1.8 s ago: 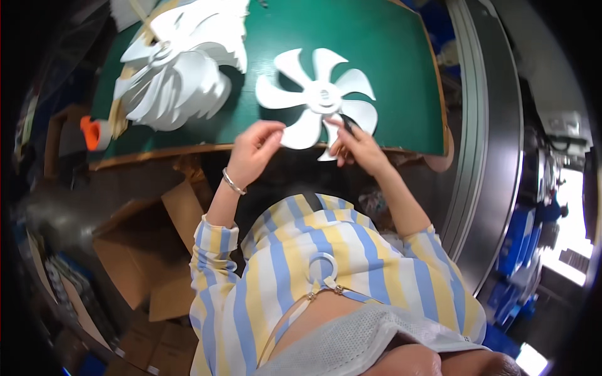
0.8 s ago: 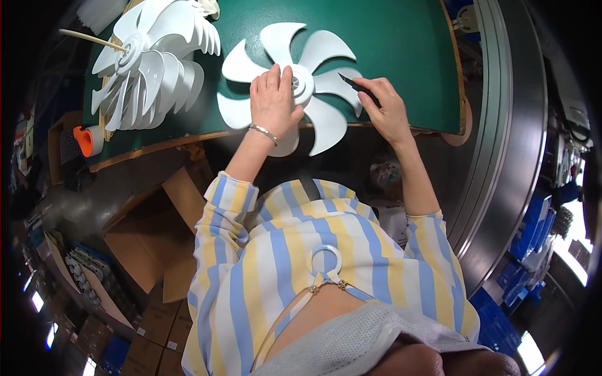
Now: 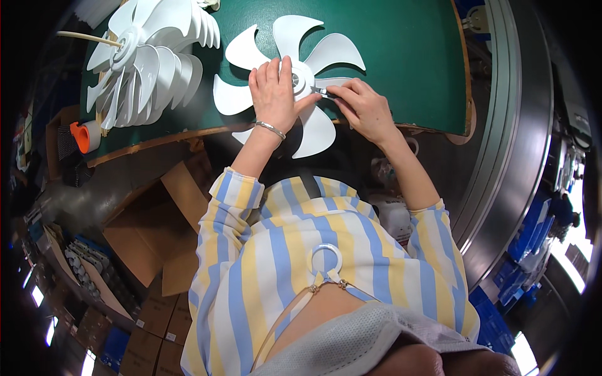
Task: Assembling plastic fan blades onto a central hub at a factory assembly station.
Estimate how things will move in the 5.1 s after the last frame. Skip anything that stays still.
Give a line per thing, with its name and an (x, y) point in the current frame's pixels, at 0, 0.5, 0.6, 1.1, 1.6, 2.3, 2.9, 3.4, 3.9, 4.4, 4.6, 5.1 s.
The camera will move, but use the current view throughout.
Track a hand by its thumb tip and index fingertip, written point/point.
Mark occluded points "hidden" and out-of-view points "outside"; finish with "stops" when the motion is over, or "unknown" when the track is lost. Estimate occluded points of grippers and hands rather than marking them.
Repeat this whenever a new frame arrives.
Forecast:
black utility knife: (331, 95) (330, 94) (330, 95) (338, 85) (331, 92) (330, 87) (330, 90) (330, 93) (332, 96) (330, 97) (329, 97) (335, 92)
right hand: (339, 100)/(332, 90) (338, 99)/(330, 89) (338, 99)/(331, 89) (347, 94)/(340, 80) (337, 98)/(331, 88) (339, 96)/(332, 85) unknown

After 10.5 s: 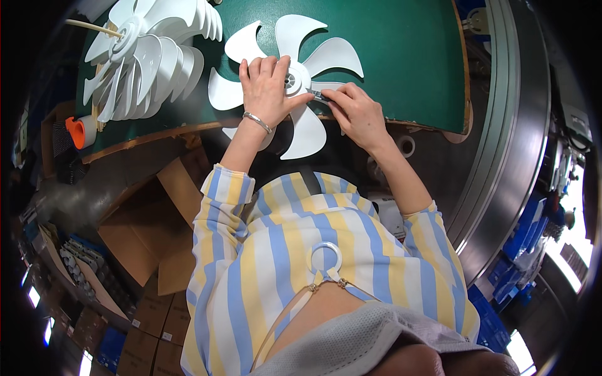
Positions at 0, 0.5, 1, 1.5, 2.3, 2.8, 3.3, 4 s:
white plastic seven-blade fan rotor: (289, 81) (288, 81) (288, 81) (289, 81) (338, 43) (310, 69) stops
black utility knife: (325, 98) (326, 96) (325, 97) (332, 120) (406, 100) (379, 93) (375, 98) (374, 97)
left hand: (311, 96)/(287, 59) (311, 96)/(287, 58) (309, 95)/(286, 58) (307, 76)/(287, 60) (264, 68)/(259, 73) (294, 92)/(274, 61) (296, 94)/(292, 70) (313, 99)/(318, 90)
right hand: (333, 105)/(326, 93) (334, 104)/(328, 94) (332, 105)/(325, 93) (319, 129)/(320, 115) (416, 98)/(401, 74) (363, 99)/(370, 106) (359, 102)/(358, 103) (357, 100)/(355, 101)

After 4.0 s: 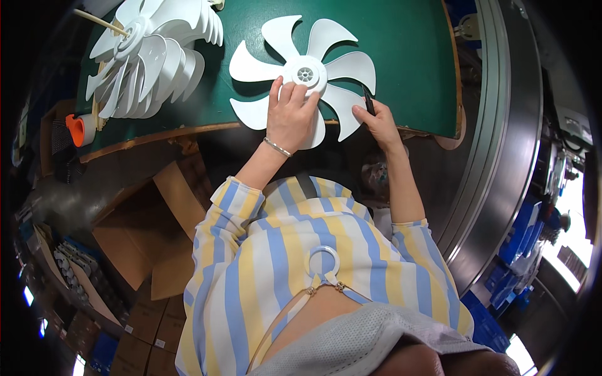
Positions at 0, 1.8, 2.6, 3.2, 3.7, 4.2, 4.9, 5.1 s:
white plastic seven-blade fan rotor: (305, 75) (305, 74) hidden hidden hidden hidden hidden (97, 15)
black utility knife: (370, 103) (372, 102) hidden hidden hidden hidden hidden outside
left hand: (311, 106)/(315, 97) (307, 145)/(305, 140) (268, 135)/(264, 132) (271, 128)/(269, 125) (271, 126)/(269, 125) (176, 106)/(194, 96) (121, 27)/(116, 28) (138, 92)/(126, 87)

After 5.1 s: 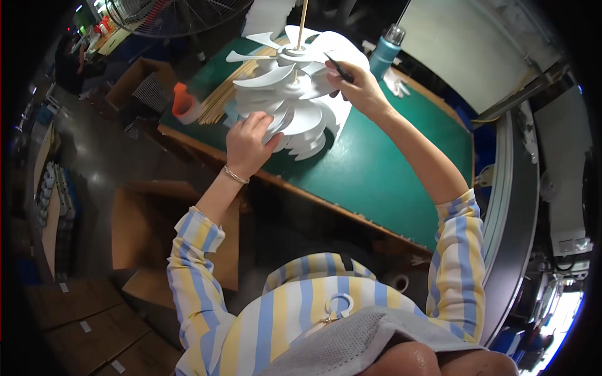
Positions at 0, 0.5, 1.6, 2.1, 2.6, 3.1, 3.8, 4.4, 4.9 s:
white plastic seven-blade fan rotor: (298, 53) (293, 78) (292, 78) (291, 80) (294, 77) (294, 81) stops
black utility knife: (342, 74) (322, 110) (330, 110) (341, 102) (327, 109) stops
left hand: (278, 131)/(273, 119) (268, 131)/(274, 122) (280, 137)/(286, 129) (270, 130)/(275, 122) (293, 88)/(297, 74) (280, 75)/(273, 76) (294, 81)/(292, 81) (246, 79)/(244, 76) (292, 85)/(289, 84)
right hand: (326, 77)/(326, 66) (310, 113)/(313, 100) (315, 110)/(324, 95) (325, 101)/(330, 90) (316, 113)/(317, 100) stops

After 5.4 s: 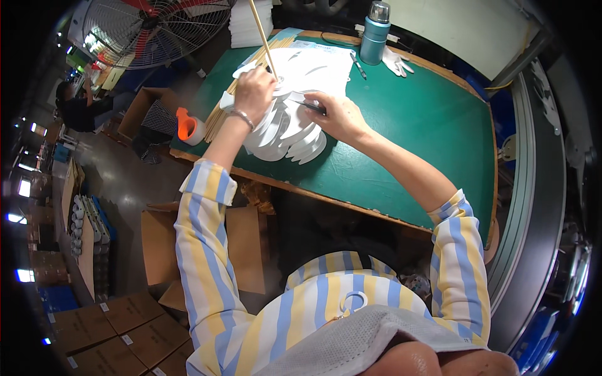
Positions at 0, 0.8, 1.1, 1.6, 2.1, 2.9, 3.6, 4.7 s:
left hand: (273, 84)/(269, 84) (262, 92)/(258, 90) (280, 88)/(277, 86) (270, 81)/(271, 79) (263, 85)/(246, 81) (221, 81)/(211, 87) (252, 78)/(248, 77) (246, 87)/(247, 89)

